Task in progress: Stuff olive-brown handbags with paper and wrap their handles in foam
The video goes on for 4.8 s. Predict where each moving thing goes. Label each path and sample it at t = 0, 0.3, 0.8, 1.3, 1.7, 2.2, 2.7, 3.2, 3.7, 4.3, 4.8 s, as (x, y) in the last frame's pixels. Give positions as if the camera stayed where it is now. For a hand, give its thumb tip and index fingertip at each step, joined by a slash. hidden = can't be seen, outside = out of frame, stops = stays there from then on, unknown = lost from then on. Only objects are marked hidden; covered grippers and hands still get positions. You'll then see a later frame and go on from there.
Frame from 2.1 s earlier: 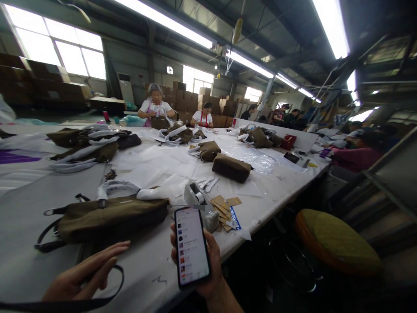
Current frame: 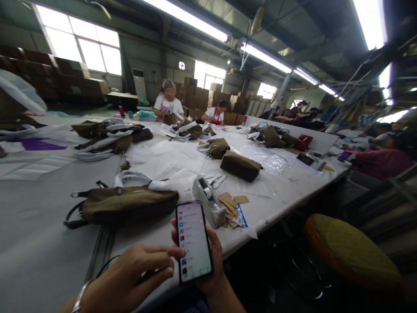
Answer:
left hand: (169, 274)/(167, 282) (166, 260)/(167, 268) (177, 277)/(180, 283) (162, 243)/(165, 249) (169, 235)/(170, 242) (165, 236)/(167, 243) (165, 241)/(167, 245) (160, 248)/(163, 251) (165, 248)/(167, 254) (153, 244)/(155, 249) (154, 245)/(158, 247)

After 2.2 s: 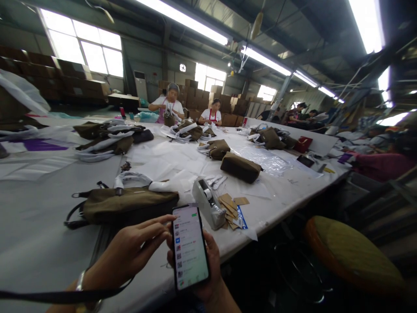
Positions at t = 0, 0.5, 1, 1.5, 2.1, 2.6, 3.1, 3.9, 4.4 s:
left hand: (165, 236)/(167, 243) (165, 241)/(167, 245) (160, 248)/(163, 251) (165, 248)/(167, 255) (153, 244)/(155, 249) (154, 245)/(158, 247) (157, 248)/(158, 253) (159, 250)/(161, 255) (158, 252)/(160, 256)

